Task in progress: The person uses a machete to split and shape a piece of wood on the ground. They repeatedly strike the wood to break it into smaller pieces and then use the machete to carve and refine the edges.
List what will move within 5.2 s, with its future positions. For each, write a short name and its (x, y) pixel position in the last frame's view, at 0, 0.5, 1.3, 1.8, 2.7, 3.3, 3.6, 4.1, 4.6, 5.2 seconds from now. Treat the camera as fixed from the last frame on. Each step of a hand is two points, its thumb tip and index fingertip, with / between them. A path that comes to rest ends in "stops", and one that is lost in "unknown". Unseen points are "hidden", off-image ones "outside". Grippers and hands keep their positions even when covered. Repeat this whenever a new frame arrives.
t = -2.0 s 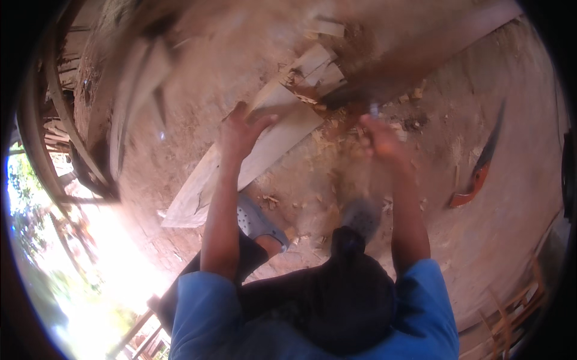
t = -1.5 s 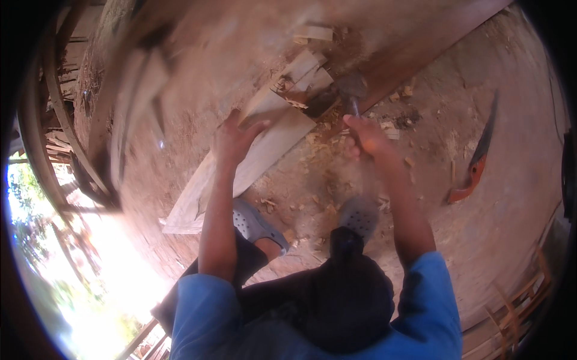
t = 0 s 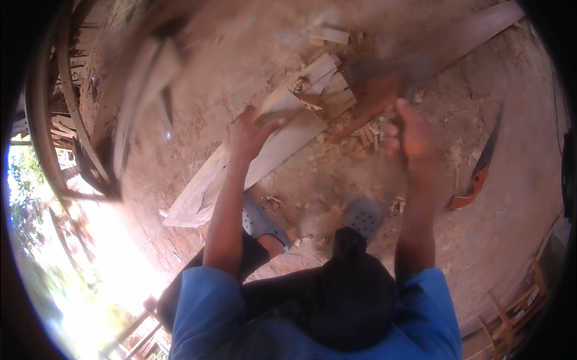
adze with wooden handle: (408, 97) (356, 106) (359, 108) (384, 104) (379, 108) (379, 112) (367, 114) (368, 116) (364, 109) (353, 118)
right hand: (383, 100)/(377, 114) (364, 108)/(360, 122) (361, 117)/(359, 131) (371, 108)/(365, 121) (370, 113)/(362, 126) (363, 114)/(357, 128) (359, 118)/(353, 132) (363, 117)/(358, 132) (360, 115)/(356, 130) (363, 121)/(358, 134)

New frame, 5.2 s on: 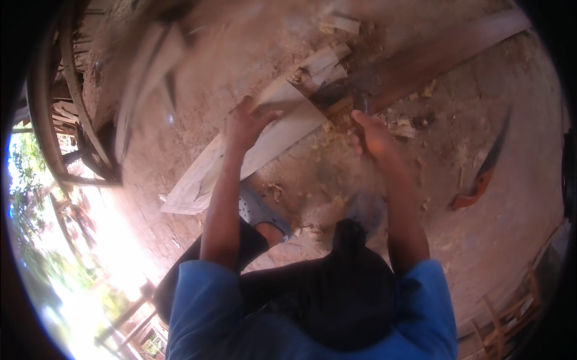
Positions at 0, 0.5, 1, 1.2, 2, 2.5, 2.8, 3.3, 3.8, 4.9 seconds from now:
pale wooden board with notched end: (256, 138) (254, 137) (254, 137) (252, 137) (257, 130) (262, 127) (261, 130) (261, 131) (252, 134) (242, 146)
adze with wooden handle: (361, 107) (390, 113) (366, 114) (386, 115) (431, 125) (416, 128) stops
left hand: (280, 112)/(253, 107) (279, 115)/(251, 101) (279, 113)/(252, 107) (279, 116)/(250, 104) (277, 98)/(262, 87) (301, 152)/(278, 127) (282, 158)/(265, 125) (280, 158)/(268, 124) (281, 158)/(275, 122) (233, 177)/(232, 151)
right hand: (371, 111)/(366, 124) (376, 117)/(371, 129) (362, 120)/(358, 134) (369, 121)/(362, 134) (427, 134)/(437, 119) outside outside outside (357, 96)/(368, 86) (349, 101)/(346, 114)

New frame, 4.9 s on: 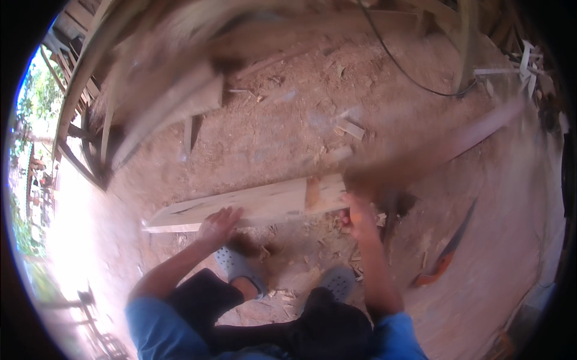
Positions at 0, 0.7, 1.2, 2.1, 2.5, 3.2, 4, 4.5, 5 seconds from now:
pale wooden board with notched end: (252, 205) (278, 205) (268, 202) stops
adze with wooden handle: (390, 220) (390, 220) (408, 215) (383, 200) (411, 169) (457, 156) (368, 180) (370, 187) (380, 179)
left hand: (231, 229)/(239, 207) (274, 216)/(274, 197) (300, 196)/(282, 179) (299, 195)/(284, 181) (300, 194)/(281, 180) (299, 191)/(282, 176) stops
right hand: (345, 192)/(340, 201) (397, 206)/(399, 210) (399, 219)/(405, 214) (376, 205)/(393, 185) (395, 186)/(410, 164) (428, 176)/(442, 163) (365, 186)/(376, 179) (372, 187)/(382, 181) (379, 188)/(395, 177)

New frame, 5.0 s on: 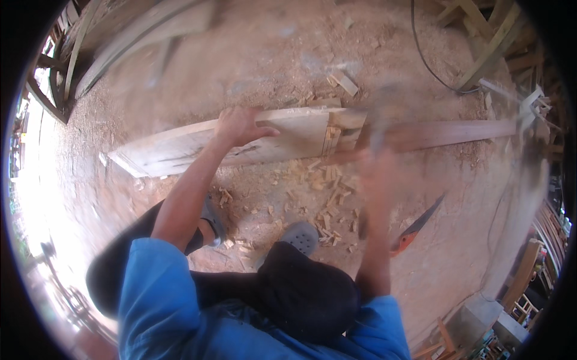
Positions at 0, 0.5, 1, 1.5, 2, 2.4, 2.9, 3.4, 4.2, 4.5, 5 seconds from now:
adze with wooden handle: (376, 144) (460, 152) (468, 160) (461, 152) (447, 151) (364, 154) (357, 160) (348, 170) (364, 151) (433, 151) (430, 151)
right hand: (372, 153)/(389, 146) (417, 153)/(422, 150) (422, 155)/(424, 154) (420, 148)/(420, 149) (414, 148)/(411, 156) (359, 161)/(368, 163) (350, 168)/(364, 164) (341, 179)/(353, 170) (362, 159)/(372, 156) (404, 157)/(410, 155) (403, 155)/(407, 153)

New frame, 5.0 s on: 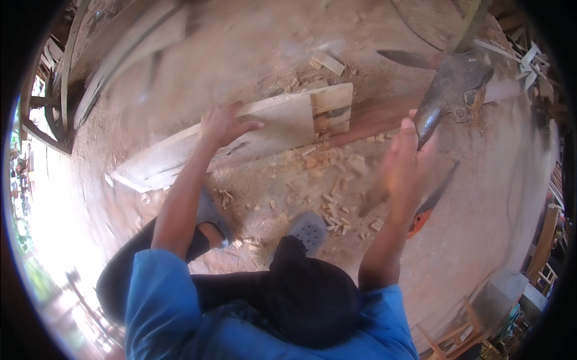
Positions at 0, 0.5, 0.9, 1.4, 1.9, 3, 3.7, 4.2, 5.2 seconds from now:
adze with wooden handle: (427, 119) (413, 106) (409, 109) (420, 112) (418, 107) (339, 125) (397, 107) (398, 114) (402, 106)
right hand: (396, 127)/(402, 124) (379, 117)/(386, 116) (383, 113)/(385, 119) (384, 120)/(393, 118) (379, 113)/(384, 114) (342, 128)/(357, 132) (371, 111)/(379, 114) (370, 124)/(377, 127) (366, 116)/(376, 123)

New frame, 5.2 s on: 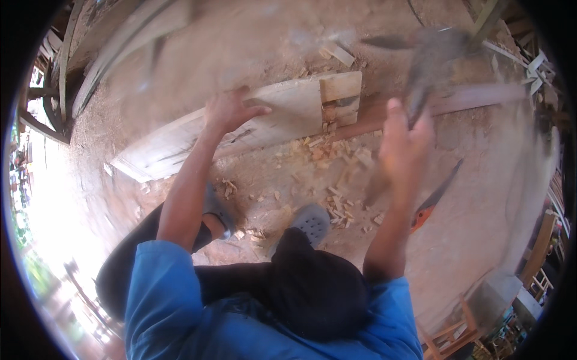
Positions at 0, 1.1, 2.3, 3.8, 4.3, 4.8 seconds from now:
adze with wooden handle: (416, 103) (350, 129) (426, 103) (395, 111) (375, 114) (361, 118)
right hand: (380, 111)/(388, 118) (343, 130)/(357, 134) (388, 112)/(390, 122) (372, 113)/(381, 123) (362, 123)/(372, 130) (355, 125)/(366, 131)

